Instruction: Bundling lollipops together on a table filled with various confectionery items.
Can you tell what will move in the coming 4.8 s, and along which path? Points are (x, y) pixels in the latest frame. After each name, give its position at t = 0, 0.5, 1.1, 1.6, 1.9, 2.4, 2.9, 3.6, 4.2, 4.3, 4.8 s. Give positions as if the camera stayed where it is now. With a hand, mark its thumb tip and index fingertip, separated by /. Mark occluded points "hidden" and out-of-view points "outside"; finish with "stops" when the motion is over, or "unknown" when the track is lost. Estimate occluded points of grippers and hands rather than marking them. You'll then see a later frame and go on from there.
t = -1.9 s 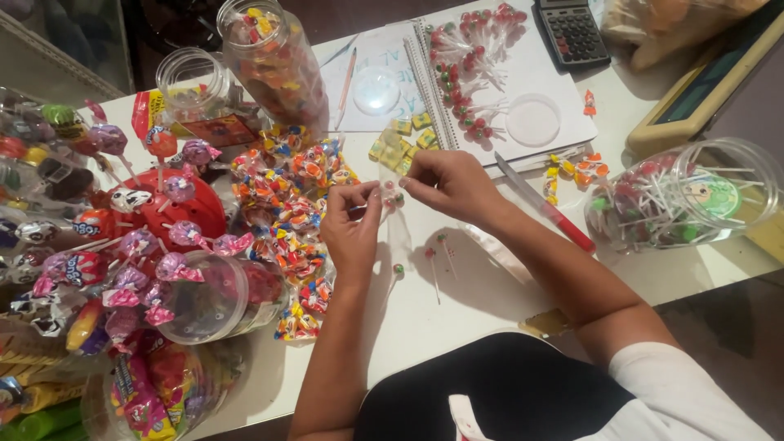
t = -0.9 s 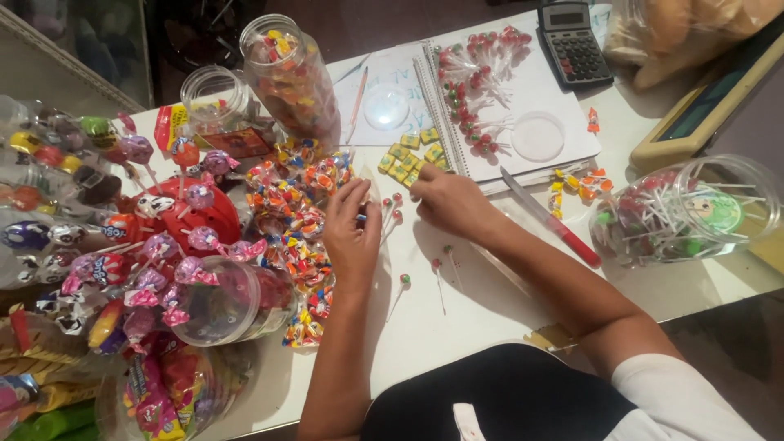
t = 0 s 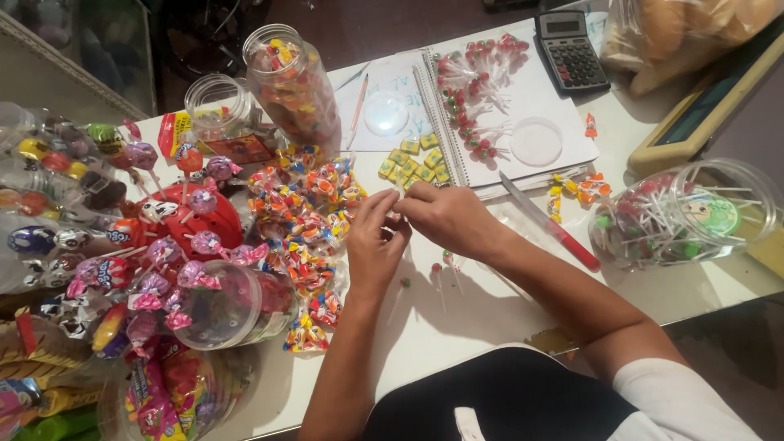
small red lollipop: (436, 269) (436, 269) (436, 269) (436, 269) (431, 270) (424, 271) (406, 223) hidden hidden hidden hidden
left hand: (399, 219)/(395, 193) (406, 224)/(399, 193) (391, 217)/(382, 188) (379, 216)/(375, 189) (379, 214)/(374, 189) (378, 214)/(373, 188) (397, 220)/(388, 190) (405, 225)/(399, 192) stops
right hand: (405, 211)/(402, 212) (408, 211)/(408, 212) (430, 238)/(424, 236) (451, 266)/(440, 259) (445, 281)/(433, 279) (436, 267)/(435, 262) (412, 222)/(403, 219) (412, 213)/(403, 207) (407, 222)/(399, 223) (408, 220)/(401, 222) (411, 211)/(411, 217)

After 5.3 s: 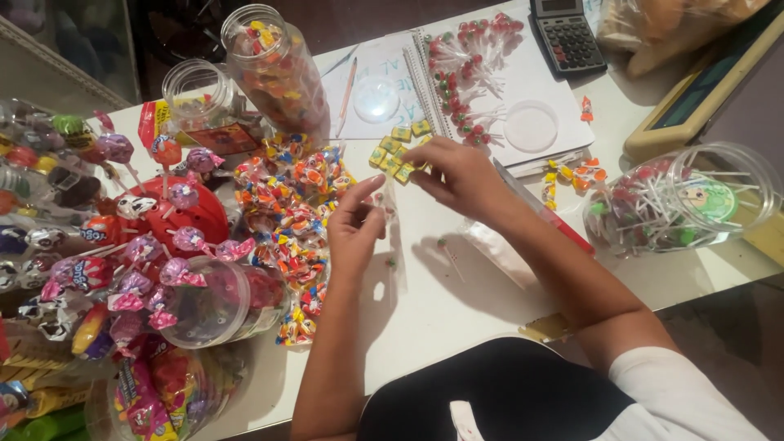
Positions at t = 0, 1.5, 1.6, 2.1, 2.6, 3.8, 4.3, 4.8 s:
small clear plastic bag for lollipops: (386, 201) (396, 179) (396, 179) (396, 188) (394, 185) (386, 176) (381, 189) (392, 202)
left hand: (380, 215)/(380, 178) (378, 199)/(375, 190) (380, 198)/(377, 189) (375, 201)/(376, 195) (379, 203)/(381, 195) (379, 198)/(371, 189) (373, 194)/(362, 199) (379, 199)/(376, 190)
right hand: (414, 175)/(402, 161) (416, 167)/(411, 148) (414, 167)/(412, 145) (413, 163)/(402, 165) (411, 170)/(411, 163) (416, 167)/(411, 155) (413, 183)/(406, 172) (416, 198)/(419, 192)

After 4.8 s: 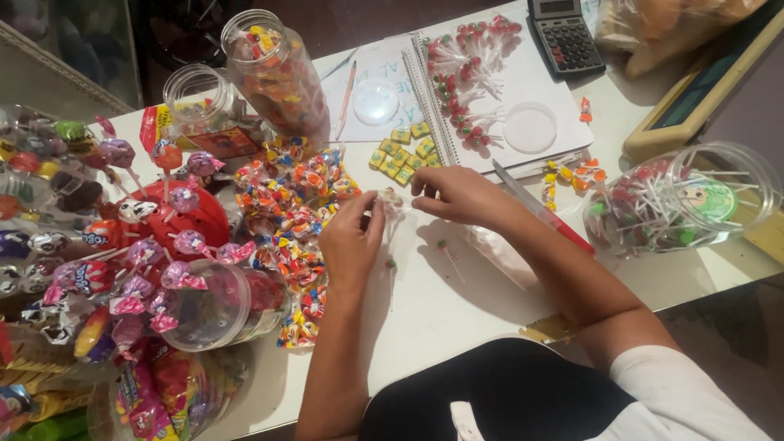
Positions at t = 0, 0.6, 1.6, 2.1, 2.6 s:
small clear plastic bag for lollipops: (391, 206) (394, 218) (411, 236) stops
small green and red lollipop: (442, 244) (438, 241) (413, 220) (418, 223) hidden
left hand: (378, 203)/(375, 194) (375, 208)/(377, 193) (390, 221)/(410, 199) (404, 217)/(410, 210) (406, 215)/(409, 212)
right hand: (415, 202)/(418, 195) (441, 256)/(441, 241) (426, 223)/(418, 221) (431, 222)/(428, 217) (416, 225)/(418, 220)

